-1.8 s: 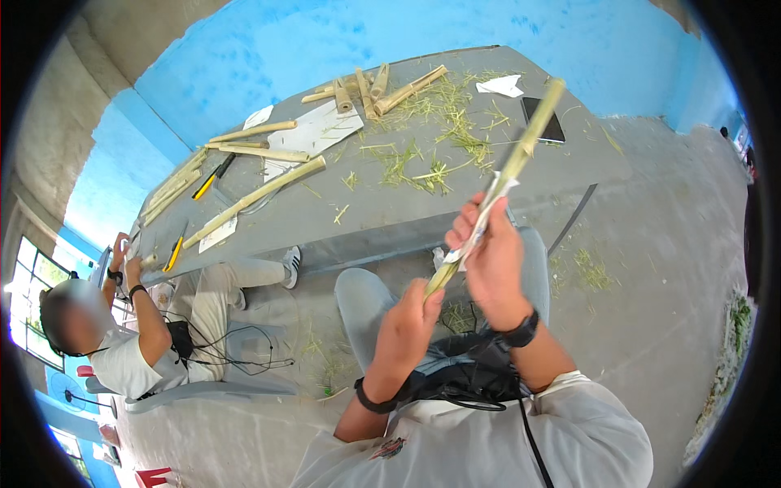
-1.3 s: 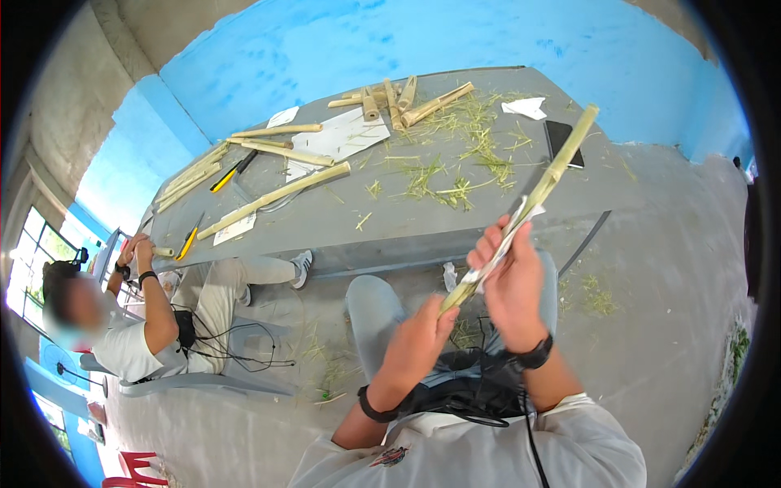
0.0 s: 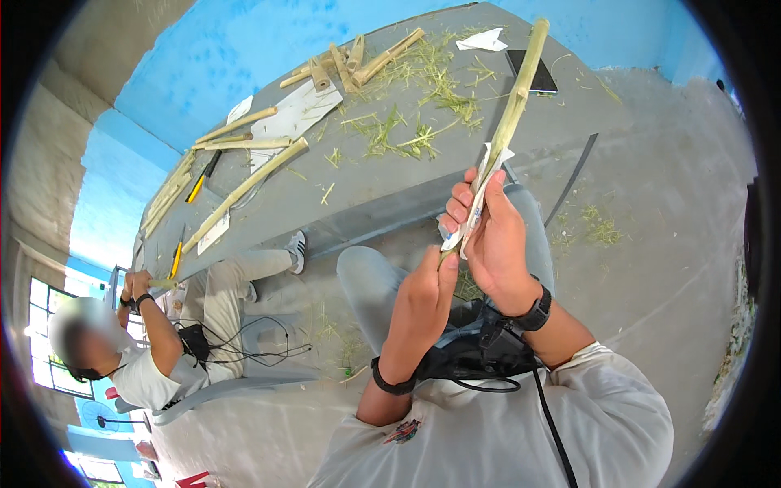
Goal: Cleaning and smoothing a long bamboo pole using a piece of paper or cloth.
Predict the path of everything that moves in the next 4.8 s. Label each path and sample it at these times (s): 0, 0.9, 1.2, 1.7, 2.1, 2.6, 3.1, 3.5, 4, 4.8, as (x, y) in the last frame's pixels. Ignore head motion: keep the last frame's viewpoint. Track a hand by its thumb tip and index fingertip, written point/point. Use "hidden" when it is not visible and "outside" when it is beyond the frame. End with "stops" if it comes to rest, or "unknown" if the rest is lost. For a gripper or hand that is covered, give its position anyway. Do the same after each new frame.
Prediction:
long pale green bamboo pole: (494, 156) (290, 304) (286, 299) (295, 302) (300, 291) (295, 297) (301, 280) (300, 272) (292, 291) (308, 298)
white printed piece of sandpaper: (476, 205) (403, 286) (396, 285) (393, 298) (379, 293) (394, 297) (399, 296) (407, 299) (433, 286) (444, 255)
left hand: (451, 260)/(445, 268) (239, 284)/(269, 316) (246, 286)/(280, 314) (254, 299)/(283, 315) (259, 279)/(286, 303) (233, 292)/(259, 311) (281, 259)/(303, 292) (287, 251)/(308, 283) (210, 280)/(238, 308) (220, 294)/(247, 315)
right hand: (502, 172)/(470, 180) (411, 287)/(407, 267) (401, 282)/(399, 268) (394, 290)/(395, 291) (387, 283)/(385, 287) (392, 283)/(392, 291) (393, 282)/(389, 291) (393, 282)/(394, 297) (423, 264)/(422, 284) (453, 218)/(418, 238)

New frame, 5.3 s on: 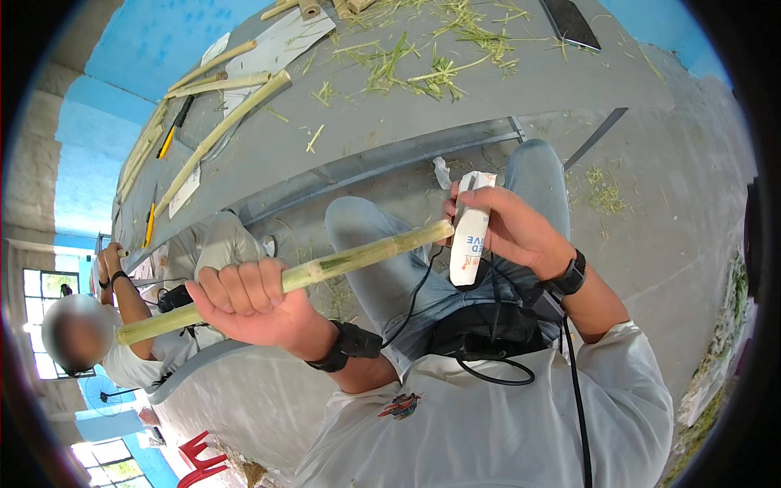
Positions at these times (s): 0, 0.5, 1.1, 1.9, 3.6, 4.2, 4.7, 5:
long pale green bamboo pole: (296, 276) (296, 278) (296, 279) (299, 282) (320, 266) (323, 261) (326, 256) (316, 256)
white printed piece of sandpaper: (470, 228) (478, 225) (490, 239) (493, 231) (453, 261) (456, 259) (449, 282) (432, 282)
right hand: (478, 176)/(446, 193) (486, 194)/(468, 193) (477, 199)/(465, 175) (473, 209)/(463, 182) (477, 234)/(462, 260) (449, 231)/(441, 263) (431, 271)/(424, 265) (430, 279)/(436, 261)

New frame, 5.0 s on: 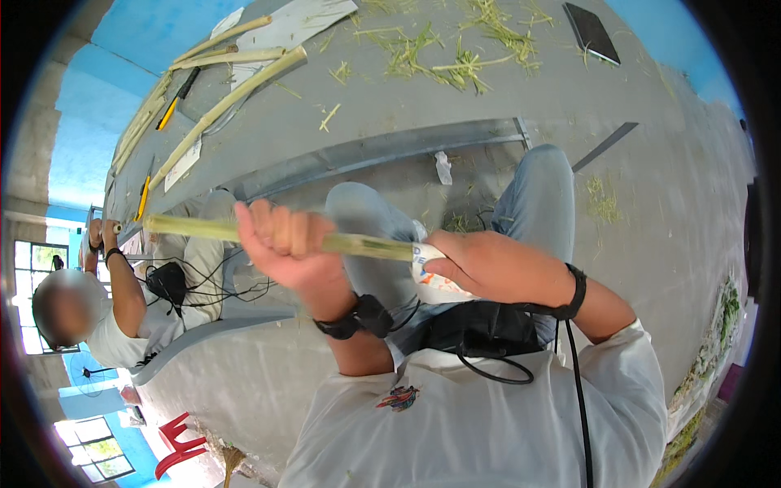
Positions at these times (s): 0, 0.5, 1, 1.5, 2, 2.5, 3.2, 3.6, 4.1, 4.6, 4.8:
long pale green bamboo pole: (320, 240) (321, 214) (318, 215) (312, 226) (305, 223) (308, 200) (302, 170) (326, 217) (301, 234) (313, 244) (283, 251)
white printed piece of sandpaper: (437, 276) (425, 281) (432, 279) (447, 278) (447, 282) (430, 294) (425, 268) (422, 252) (429, 240) (424, 265) (434, 244)
left hand: (236, 211)/(262, 247) (280, 187)/(303, 226) (282, 182)/(306, 224) (268, 186)/(290, 225) (262, 180)/(281, 221) (266, 160)/(279, 205) (322, 130)/(325, 195) (340, 182)/(361, 225) (307, 194)/(340, 228) (308, 211)/(336, 252) (248, 222)/(289, 255)
right hand: (435, 272)/(441, 255) (416, 252)/(425, 260) (420, 248)/(428, 262) (437, 252)/(440, 265) (434, 258)/(433, 268) (418, 273)/(419, 278) (420, 243)/(405, 239) (419, 230)/(408, 221) (425, 230)/(420, 214) (421, 240)/(410, 228) (424, 239)/(418, 223)

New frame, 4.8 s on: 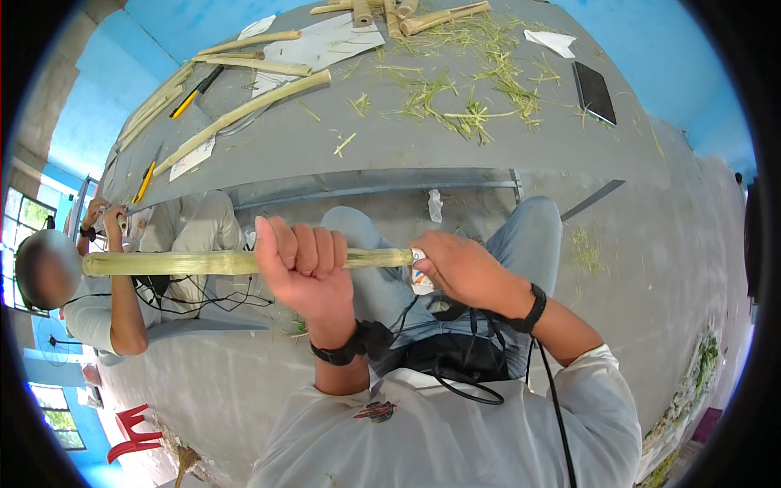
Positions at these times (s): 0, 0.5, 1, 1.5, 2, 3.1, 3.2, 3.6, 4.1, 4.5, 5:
long pale green bamboo pole: (283, 261) (301, 252) (285, 265) (289, 266) (307, 265) (294, 236) (294, 225) (276, 249) (290, 223) (281, 243) (287, 249)
white printed piece of sandpaper: (421, 274) (391, 277) (425, 273) (414, 275) (396, 290) (397, 269) (399, 266) (411, 273) (400, 267) (416, 270) (415, 280)
left hand: (257, 228)/(290, 265) (283, 218)/(317, 255) (265, 229)/(302, 269) (288, 243)/(314, 276) (310, 235)/(333, 269) (294, 206)/(323, 252) (301, 202)/(326, 249) (286, 215)/(316, 264) (285, 190)/(310, 231) (290, 210)/(316, 254) (289, 230)/(314, 267)
right hand: (413, 269)/(409, 254) (398, 270)/(395, 251) (415, 275)/(409, 256) (407, 268)/(401, 254) (401, 271)/(396, 255) (402, 250)/(400, 238) (399, 252)/(395, 237) (414, 257)/(406, 242) (404, 251)/(401, 237) (411, 249)/(405, 244) (413, 253)/(405, 253)

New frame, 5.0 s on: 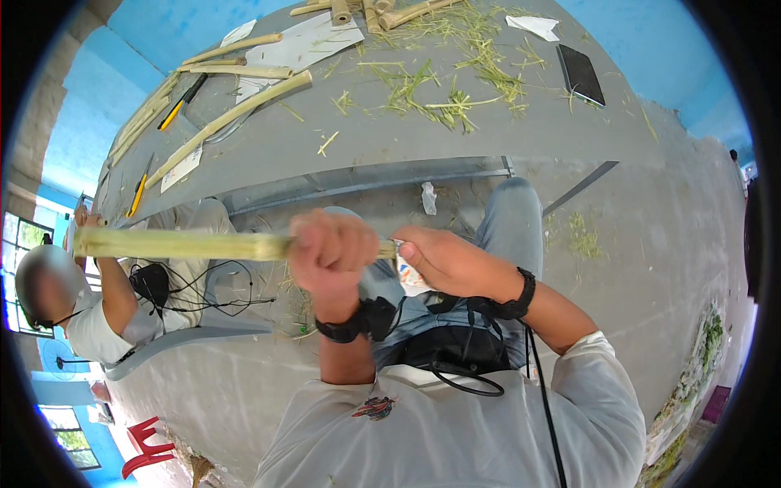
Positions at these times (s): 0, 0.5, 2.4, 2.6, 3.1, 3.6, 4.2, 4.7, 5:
long pale green bamboo pole: (278, 248) (264, 248) (252, 265) (255, 271) (248, 260) (253, 259) (263, 251) (258, 239) (271, 238)
white printed piece of sandpaper: (410, 273) (420, 246) (417, 279) (406, 298) (392, 271) (407, 271) (389, 270) stops
left hand: (278, 228)/(306, 265) (241, 211)/(276, 249) (285, 253)/(305, 278) (284, 271)/(304, 289) (244, 231)/(277, 267) (251, 234)/(282, 269) (280, 221)/(309, 260) (258, 214)/(287, 253) (281, 215)/(306, 253)
right hand: (406, 245)/(399, 247) (417, 236)/(411, 223) (405, 254)/(394, 251) (395, 263)/(383, 259) (390, 264)/(387, 241) (398, 256)/(392, 243) (396, 264)/(388, 246) (392, 257)/(385, 237) (392, 256)/(387, 241)

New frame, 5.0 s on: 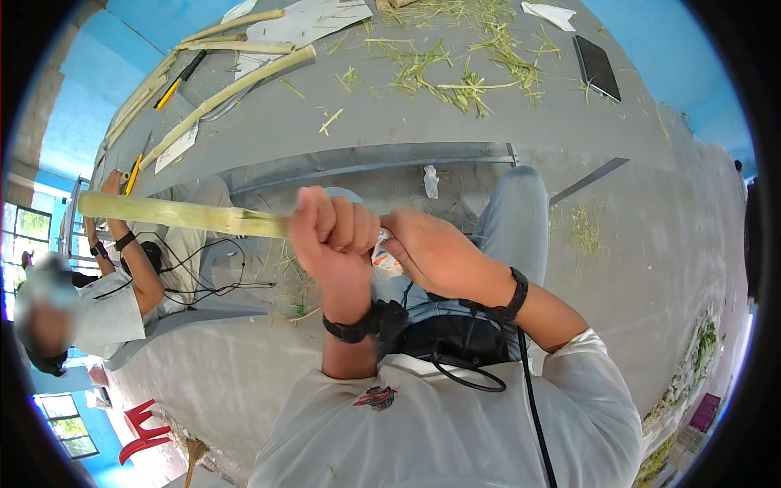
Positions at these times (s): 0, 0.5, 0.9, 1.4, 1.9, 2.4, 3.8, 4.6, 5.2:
long pale green bamboo pole: (266, 224) (247, 230) (251, 236) (256, 232) (256, 227) (253, 225) (296, 241) (298, 269) (329, 271)
white printed piece of sandpaper: (386, 256) (395, 249) (386, 258) (387, 266) (396, 263) (402, 262) (403, 271) (412, 267) (449, 252)
left hand: (277, 200)/(304, 241) (250, 201)/(280, 239) (262, 199)/(291, 241) (277, 205)/(306, 244) (280, 193)/(303, 237) (275, 190)/(297, 232) (317, 212)/(340, 245) (298, 235)/(326, 264) (269, 257)/(303, 290)
right hand: (395, 244)/(389, 228) (396, 239)/(389, 224) (391, 243)/(384, 225) (389, 240)/(382, 225) (389, 246)/(384, 229) (396, 233)/(402, 248) (399, 232)/(407, 258) (413, 235)/(417, 253) (450, 217)/(447, 234)

